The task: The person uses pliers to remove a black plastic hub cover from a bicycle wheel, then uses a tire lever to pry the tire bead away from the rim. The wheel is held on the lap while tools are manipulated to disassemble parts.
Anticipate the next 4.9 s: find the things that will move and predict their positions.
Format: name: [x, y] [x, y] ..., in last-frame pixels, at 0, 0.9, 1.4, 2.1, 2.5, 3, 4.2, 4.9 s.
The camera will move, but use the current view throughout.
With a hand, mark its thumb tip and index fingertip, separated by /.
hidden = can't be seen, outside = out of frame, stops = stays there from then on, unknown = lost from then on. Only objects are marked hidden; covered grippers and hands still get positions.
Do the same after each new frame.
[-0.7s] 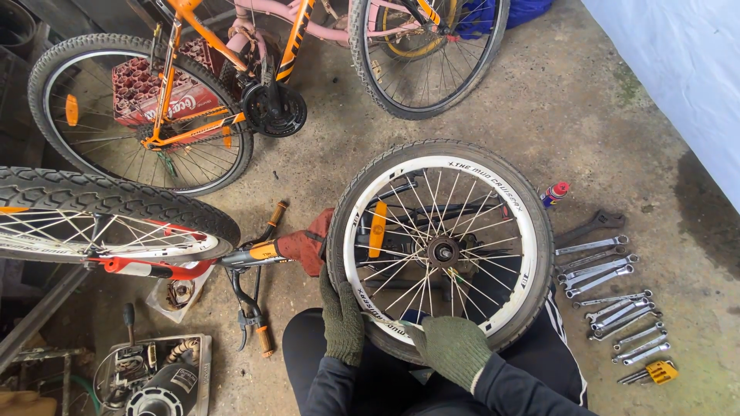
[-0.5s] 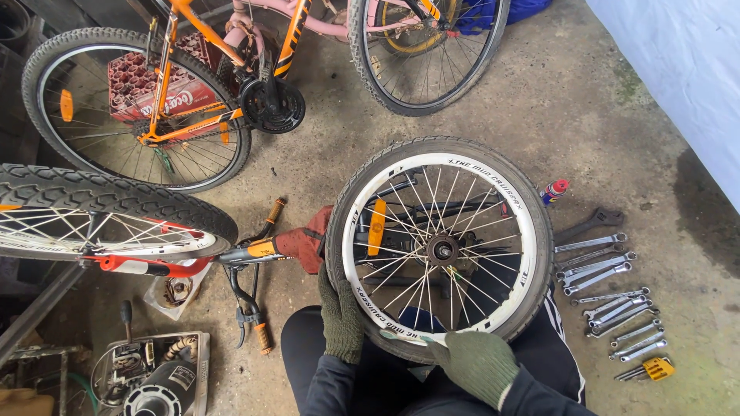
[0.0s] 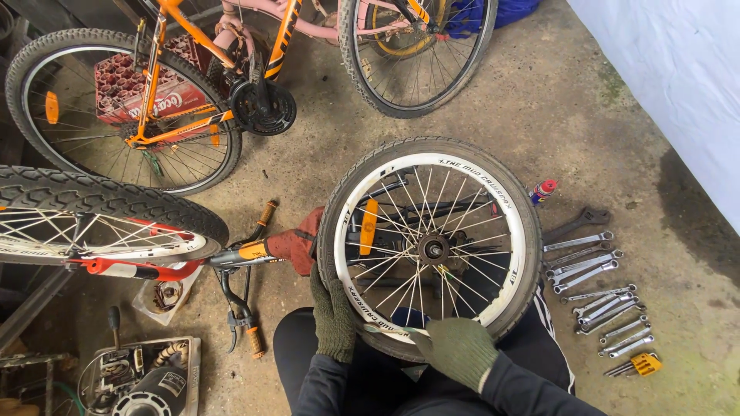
white and green toothbrush: [400, 330] [434, 348] [408, 333] [401, 322] [419, 339] [399, 319] [392, 317] [394, 327]
right hand: [414, 336]/[441, 344] [449, 357]/[473, 364] [423, 341]/[451, 348] [403, 327]/[433, 337] [435, 350]/[461, 358] [397, 321]/[433, 336] [410, 323]/[417, 316] [406, 336]/[421, 339]

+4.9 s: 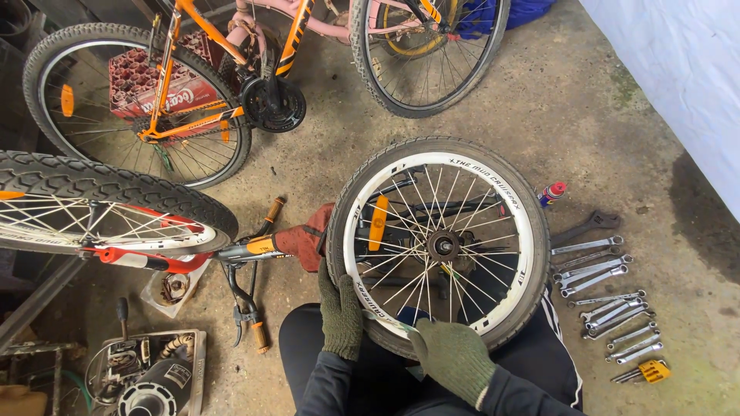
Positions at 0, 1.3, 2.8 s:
white and green toothbrush: [400, 326] [392, 308] [401, 322]
right hand: [412, 334]/[427, 339] [394, 314]/[413, 313] [413, 335]/[432, 341]

